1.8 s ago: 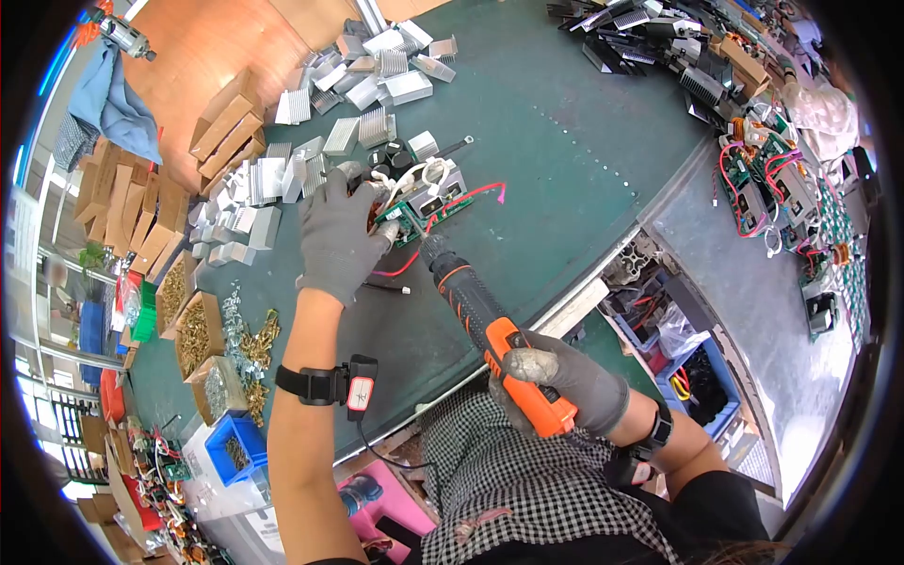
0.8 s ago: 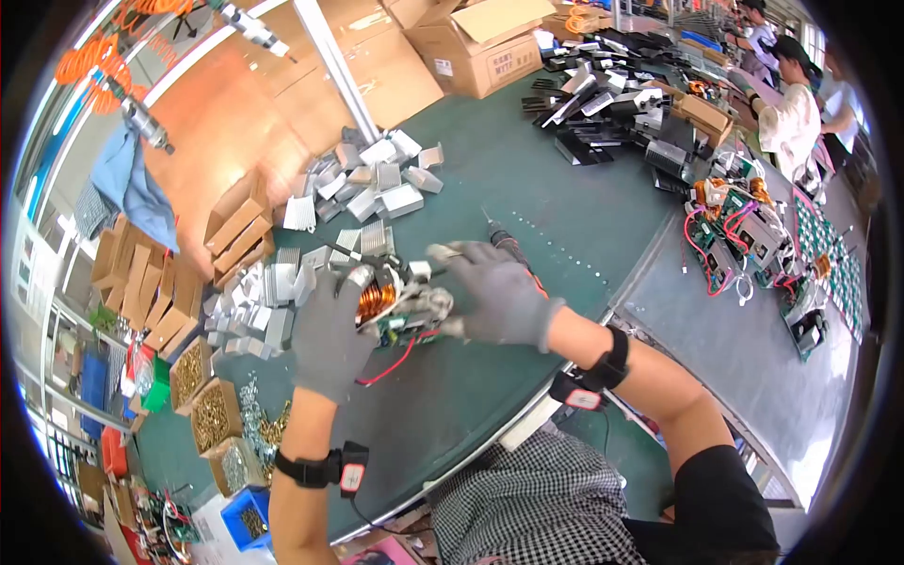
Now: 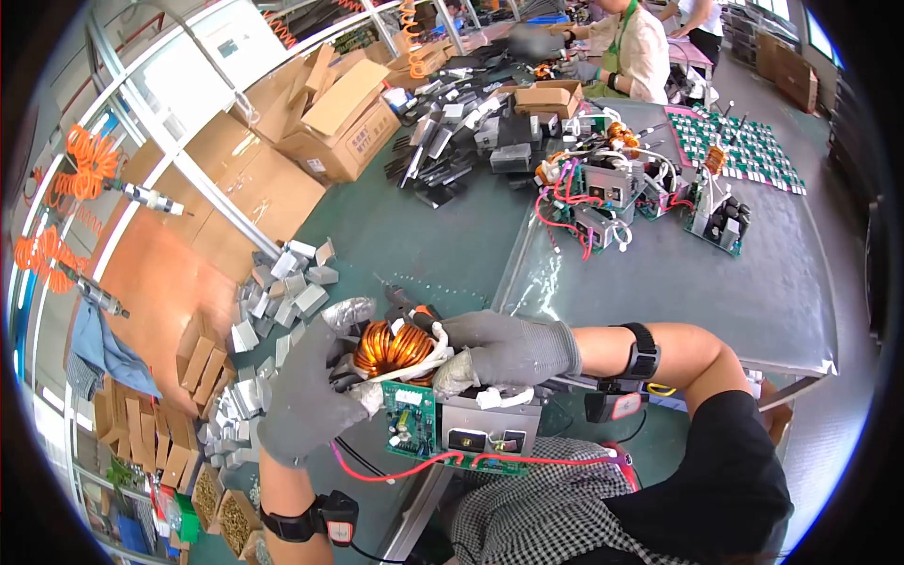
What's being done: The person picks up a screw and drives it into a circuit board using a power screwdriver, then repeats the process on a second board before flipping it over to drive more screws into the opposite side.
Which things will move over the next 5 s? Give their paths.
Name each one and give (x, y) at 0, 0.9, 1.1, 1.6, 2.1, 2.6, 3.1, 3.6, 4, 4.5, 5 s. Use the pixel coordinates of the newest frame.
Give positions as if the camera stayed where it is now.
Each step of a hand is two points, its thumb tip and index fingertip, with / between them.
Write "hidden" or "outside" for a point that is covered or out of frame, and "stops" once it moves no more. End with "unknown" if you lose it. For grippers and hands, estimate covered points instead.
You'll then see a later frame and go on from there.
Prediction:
green circuit board with coil and heat sink: (445, 403) (737, 267) (732, 252) hidden hidden hidden hidden hidden (749, 269) stops
green circuit board with coil and red wires: hidden hidden hidden hidden hidden hidden hidden outside (313, 470) (342, 461) (321, 428)
left hand: (386, 390)/(362, 314) (310, 458)/(305, 426) (306, 470)/(296, 440) outside/(310, 550) unknown
right hand: (440, 379)/(424, 366) (750, 257)/(756, 255) (749, 247)/(754, 245) (660, 202)/(658, 177) (352, 532)/(333, 531) outside/(345, 564) (356, 558)/(344, 558) outside (368, 459)/(344, 455) (376, 455)/(360, 454) (354, 436)/(347, 423)

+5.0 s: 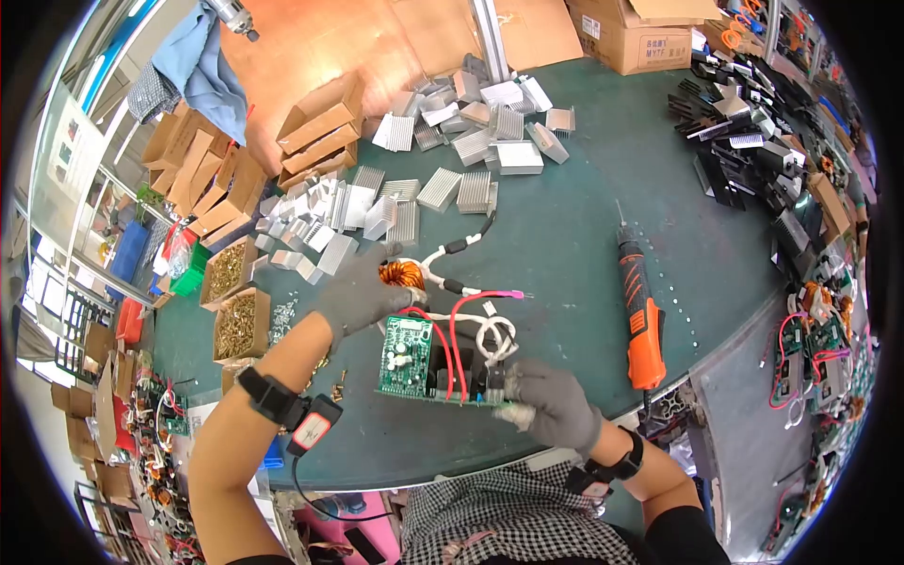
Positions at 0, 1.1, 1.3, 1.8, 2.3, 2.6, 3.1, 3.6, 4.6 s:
orange and black power screwdriver: (641, 311) (641, 311) (641, 311) (641, 311) (641, 311) (641, 311) (632, 322) (627, 391) (662, 487)
green circuit board with coil and red wires: (445, 356) (382, 324) (427, 367) (424, 353) (432, 344) (424, 351) (429, 358) stops
finned aluminium heat sink: (379, 218) (379, 218) (379, 218) (379, 218) (379, 218) (379, 218) (376, 216) (374, 240) (360, 280)
left hand: (418, 305)/(396, 257) (460, 385)/(450, 372) (435, 436)/(422, 431) (450, 425)/(452, 407) (419, 423)/(397, 383) (411, 426)/(402, 386) (358, 256)/(351, 223) (359, 243)/(351, 227) (276, 404)/(274, 394)
right hand: (493, 419)/(497, 396) (477, 403)/(485, 388) (476, 398)/(485, 384) (476, 375)/(477, 357) (441, 305)/(429, 287) (492, 290)/(491, 249) (620, 355)/(649, 295) (633, 456)/(603, 437) outside/(573, 537)

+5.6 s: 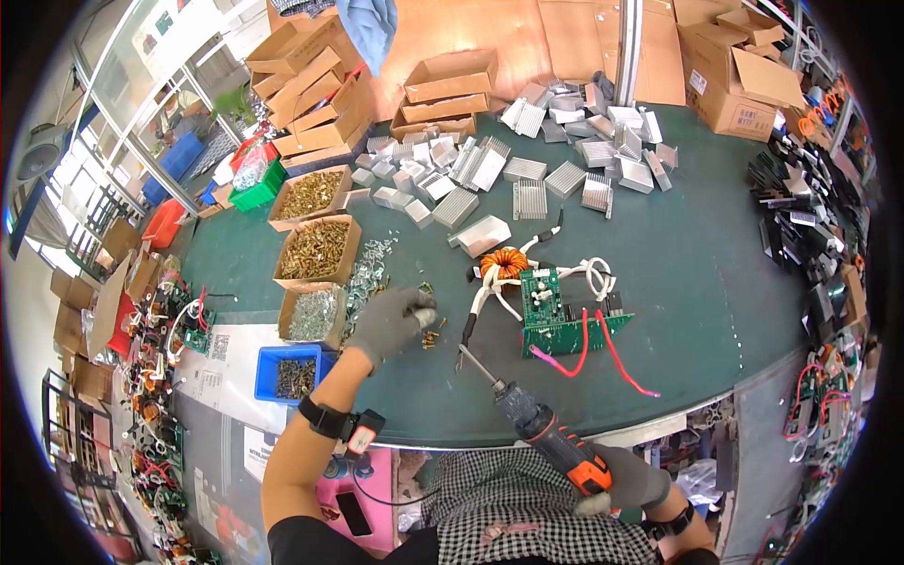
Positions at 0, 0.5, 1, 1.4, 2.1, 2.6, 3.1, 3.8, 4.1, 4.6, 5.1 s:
orange and black power screwdriver: (554, 438) (547, 456) (531, 460) (538, 462) (540, 459) (530, 458) (528, 461) (534, 464) (535, 461) (542, 458) (703, 227)
small metal screw: hidden hidden hidden hidden hidden hidden hidden (423, 380) (426, 379) (429, 337) (673, 15)
left hand: (431, 314)/(429, 305) (374, 341)/(370, 333) (305, 377)/(296, 360) (307, 377)/(304, 364) (302, 373)/(300, 364) (320, 311)/(319, 296) (295, 315)/(294, 307) (419, 370)/(432, 377) (423, 368)/(433, 376) (430, 341)/(443, 333) (485, 238)/(464, 223)
right hand: (570, 512)/(575, 468) (565, 527)/(570, 480) (552, 523)/(560, 471) (556, 528)/(562, 475) (557, 527)/(566, 478) (550, 526)/(557, 481) (556, 527)/(562, 473) (551, 537)/(562, 479) (555, 534)/(568, 473) (569, 545)/(571, 486) (656, 342)/(674, 283)

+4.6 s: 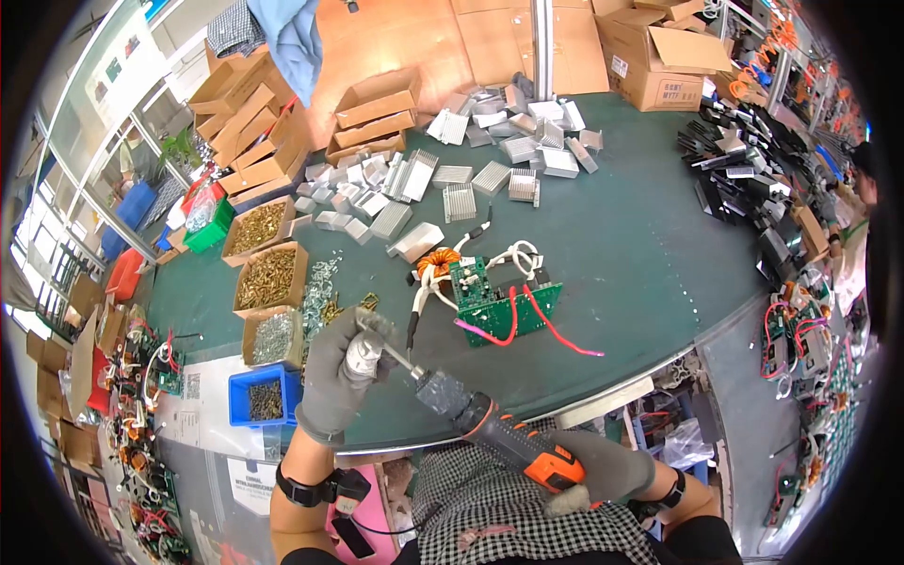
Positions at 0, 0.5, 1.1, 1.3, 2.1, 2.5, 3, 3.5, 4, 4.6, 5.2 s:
orange and black power screwdriver: (497, 431) (598, 189) (613, 234) (612, 237) (612, 236) (603, 234) (602, 232) (674, 368) (591, 433) (584, 429) (582, 432)
green circuit board with coil and red wires: (499, 301) (499, 301) (499, 301) (499, 301) (495, 301) (494, 302) (496, 306) (513, 310) stops
finned aluminium heat sink: (418, 242) (422, 238) (528, 240) (531, 255) (524, 278) (525, 276) (541, 273) (545, 272) (557, 276) (554, 274) (550, 272)
small metal screw: (363, 325) (547, 5) (656, 57) (656, 58) (659, 62) (652, 63) (644, 68) (677, 217) (565, 311) (559, 305) (556, 304)
left hand: (361, 324)/(379, 323) (419, 244)/(400, 233) (523, 229)/(521, 208) (529, 248)/(532, 226) (528, 265)/(531, 258) (521, 270)/(540, 254) (516, 328)/(544, 257) (533, 329)/(550, 255) (542, 324)/(555, 266) (538, 319)/(553, 262) (535, 320)/(554, 263)
right hand: (546, 512)/(537, 457) (569, 294)/(585, 242) (564, 312)/(568, 259) (565, 312)/(569, 261) (560, 313)/(567, 261) (558, 303)/(566, 258) (557, 293)/(568, 254) (651, 441)/(656, 405) (596, 504)/(596, 472) (588, 495)/(585, 468) (585, 497)/(581, 473)

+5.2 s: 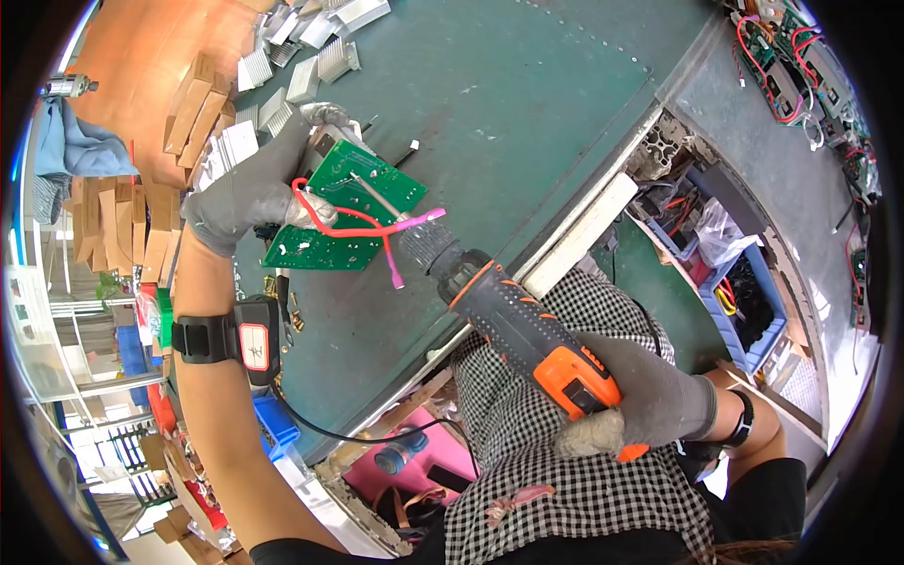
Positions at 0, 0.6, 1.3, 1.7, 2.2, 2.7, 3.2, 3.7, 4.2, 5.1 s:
orange and black power screwdriver: (523, 332) (517, 342) (511, 329) (514, 322) (522, 330) (487, 347) (498, 369) (501, 381) (488, 364) (479, 287)
green circuit board with coil and red wires: (343, 212) (342, 212) (330, 221) (332, 219) (314, 179) (314, 179) (314, 179) (314, 179) (314, 179) (321, 173)
finned aluminium heat sink: (333, 138) (329, 141) hidden hidden (287, 134) (287, 134) (287, 134) (287, 134) (287, 134) (294, 121)
small metal screw: hidden hidden hidden hidden hidden hidden hidden (295, 315) (288, 302) (302, 204)
left hand: (335, 219)/(350, 120) (336, 221)/(348, 122) (326, 173)/(345, 121) (342, 162)/(347, 123) (196, 184)/(199, 142) (230, 382)/(228, 378) (218, 384)/(214, 378) (269, 313)/(277, 272) (269, 296)/(275, 267) (294, 204)/(295, 123)
right hand: (552, 455)/(558, 387) (559, 457)/(535, 398) (540, 453)/(546, 396) (541, 444)/(545, 369) (559, 425)/(548, 350) (541, 435)/(529, 361) (553, 461)/(541, 379) (566, 486)/(548, 388) (555, 469)/(537, 377) (522, 390)/(503, 324)

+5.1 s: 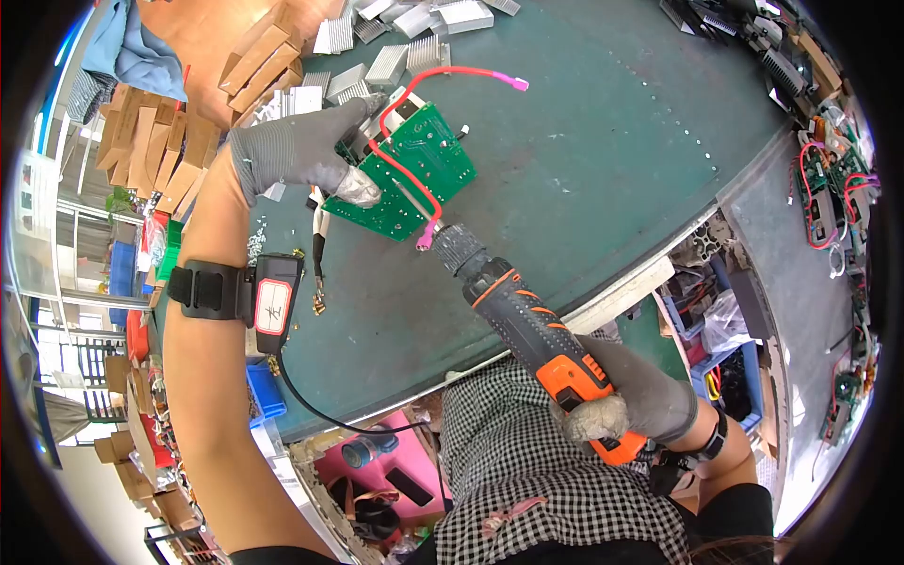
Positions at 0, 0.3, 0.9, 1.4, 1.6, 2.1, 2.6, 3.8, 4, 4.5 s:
orange and black power screwdriver: (537, 336) (534, 330) (528, 331) (528, 331) (530, 335) (530, 332) (530, 333) (624, 334) (639, 212) outside
green circuit board with coil and red wires: (401, 174) (404, 174) (407, 173) (407, 173) (407, 174) (408, 172) (409, 171) (407, 183) (372, 166) (256, 50)
finned aluminium heat sink: (391, 113) (397, 111) (397, 115) (398, 114) (401, 113) (402, 109) (402, 111) (410, 108) (362, 102) (208, 106)
small metal screw: (385, 205) (398, 176) (398, 173) (398, 174) hidden hidden hidden hidden hidden hidden
left hand: (371, 199)/(385, 112) (374, 199)/(394, 119) (377, 202)/(392, 123) (376, 198)/(389, 124) (380, 187)/(398, 120) (384, 180)/(403, 123) (391, 183)/(403, 125) (436, 158)/(392, 75) (370, 130)/(329, 67) (264, 116)/(190, 116)
right hand: (561, 436)/(541, 370) (562, 436)/(546, 377) (555, 433)/(545, 382) (552, 441)/(534, 390) (551, 441)/(545, 385) (558, 442)/(546, 377) (551, 432)/(540, 386) (631, 405)/(613, 365) (636, 285)/(606, 245) outside

